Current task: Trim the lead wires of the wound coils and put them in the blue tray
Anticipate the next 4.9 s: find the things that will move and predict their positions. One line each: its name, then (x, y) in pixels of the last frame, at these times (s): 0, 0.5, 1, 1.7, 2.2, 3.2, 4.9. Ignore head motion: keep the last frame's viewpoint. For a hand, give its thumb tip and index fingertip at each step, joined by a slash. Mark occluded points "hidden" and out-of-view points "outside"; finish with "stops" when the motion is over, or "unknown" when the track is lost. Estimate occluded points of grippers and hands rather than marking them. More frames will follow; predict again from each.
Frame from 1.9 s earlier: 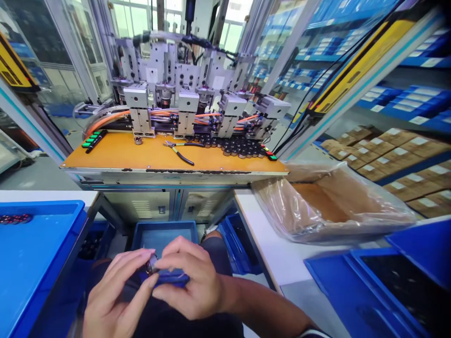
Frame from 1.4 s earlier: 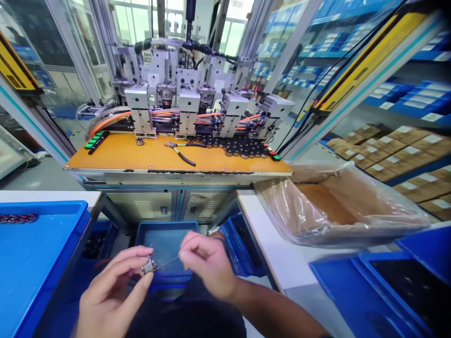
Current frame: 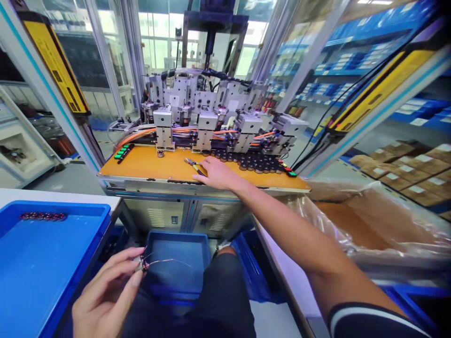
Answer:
copper-wound ring coil: (142, 264) (148, 266) (154, 270) (155, 272) (155, 270) (157, 274) (159, 277)
green and black wire cutters: (197, 168) (198, 251) (190, 293) (190, 295) (190, 289) (198, 296) (195, 288)
left hand: (137, 273)/(140, 267) (146, 276)/(149, 268) (153, 279)/(157, 275) (153, 277)/(159, 277) (152, 280)/(157, 275) (152, 285)/(160, 264) (152, 292)/(153, 273)
right hand: (194, 177)/(199, 168) (205, 267)/(191, 239) outside/(174, 284) outside/(176, 312) (202, 337)/(186, 323) outside/(178, 291) outside/(180, 306)

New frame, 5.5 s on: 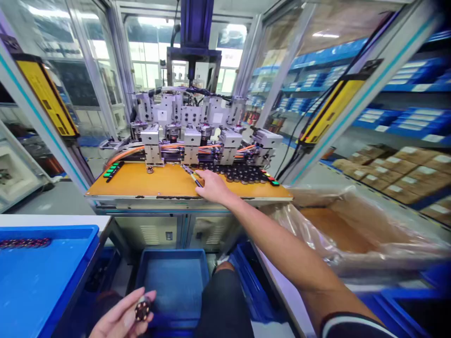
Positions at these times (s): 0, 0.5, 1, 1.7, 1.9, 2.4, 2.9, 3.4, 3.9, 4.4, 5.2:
copper-wound ring coil: (70, 315) (4, 325) (49, 253) (55, 243) (57, 240) stops
green and black wire cutters: (195, 177) (181, 180) (174, 179) (172, 177) (172, 175) (174, 171) (178, 179) stops
copper-wound ring coil: (150, 170) (150, 170) (150, 170) (150, 170) (150, 170) (136, 203) (147, 281) (147, 296) (153, 306) (153, 308) (161, 316)
right hand: (197, 187)/(193, 174) (181, 184)/(181, 180) (175, 183)/(175, 178) (171, 182)/(173, 176) (171, 180)/(173, 174) (169, 176)/(170, 170) (168, 311)/(173, 322) outside (167, 309)/(173, 309) (172, 301)/(181, 303) (174, 316)/(186, 315)

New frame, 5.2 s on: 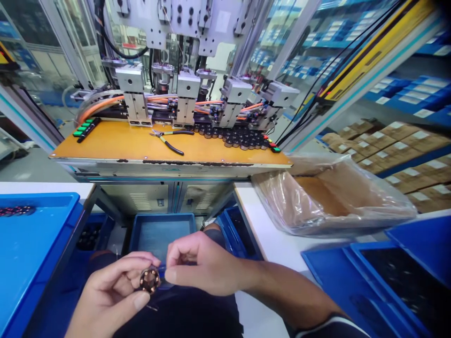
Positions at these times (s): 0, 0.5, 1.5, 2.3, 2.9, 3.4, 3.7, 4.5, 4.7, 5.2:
copper-wound ring coil: (149, 280) (152, 290) (147, 293) (142, 307) (142, 299) (149, 275) (151, 288) (157, 280) stops
left hand: (150, 287)/(148, 267) (151, 301)/(152, 272) (147, 305)/(146, 272) (133, 330)/(147, 285) (146, 315)/(144, 283) (147, 283)/(147, 267) (118, 325)/(120, 293) (120, 285)/(142, 264) (153, 276)/(164, 279) (141, 268)/(166, 273)
right hand: (161, 286)/(175, 280) (142, 277)/(157, 273) (162, 290)/(165, 297) (158, 318)/(152, 294) (154, 301)/(153, 297) (162, 286)/(159, 286) (164, 286)/(161, 286) (167, 288)/(163, 285) (167, 289)/(165, 283) (169, 279)/(168, 280)

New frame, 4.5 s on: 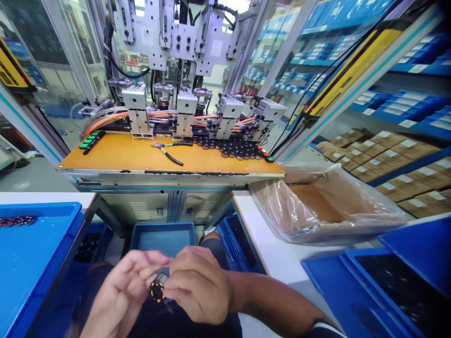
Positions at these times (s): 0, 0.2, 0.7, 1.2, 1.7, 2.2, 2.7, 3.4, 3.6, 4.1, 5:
copper-wound ring coil: (159, 287) (160, 282) (160, 286) (152, 278) (162, 275) (157, 270) (150, 271) (161, 263) (160, 263) (159, 270) (152, 271)
left hand: (125, 291)/(144, 272) (155, 282)/(166, 286) (145, 274)/(168, 280) (159, 292)/(130, 299) (132, 266)/(172, 269) (161, 281)/(155, 269) (151, 281)/(144, 273) (135, 252)/(135, 243) (152, 281)/(148, 255) (157, 284)/(159, 265) (150, 285)/(155, 267)
right hand: (170, 292)/(165, 291) (170, 293)/(167, 288) (171, 284)/(170, 285) (168, 268)/(170, 277) (169, 275)/(169, 282) (171, 269)/(174, 277) (158, 283)/(169, 287) (164, 265)/(163, 255) (171, 267)/(164, 259) (166, 289)/(162, 283) (180, 262)/(169, 258)

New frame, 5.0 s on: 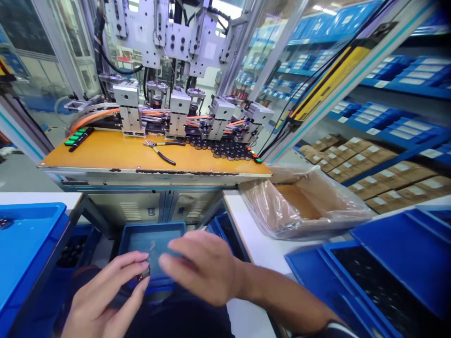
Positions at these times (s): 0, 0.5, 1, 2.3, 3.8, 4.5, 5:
green and black wire cutters: (159, 149) (159, 149) (159, 149) (157, 294) (165, 288) (159, 301) (158, 300)
copper-wound ring coil: (144, 272) (133, 282) (94, 282) (117, 267) (118, 277) (124, 278) (122, 279)
left hand: (142, 287)/(146, 268) (131, 295)/(137, 287) (89, 299)/(91, 288) (113, 285)/(120, 274) (110, 288)/(90, 302) (110, 298)/(95, 290) (109, 300)/(95, 290)
right hand: (173, 262)/(161, 258) (145, 256)/(155, 265) (154, 159)/(162, 152) outside/(142, 283) outside/(151, 281) outside/(142, 294) outside/(143, 313)

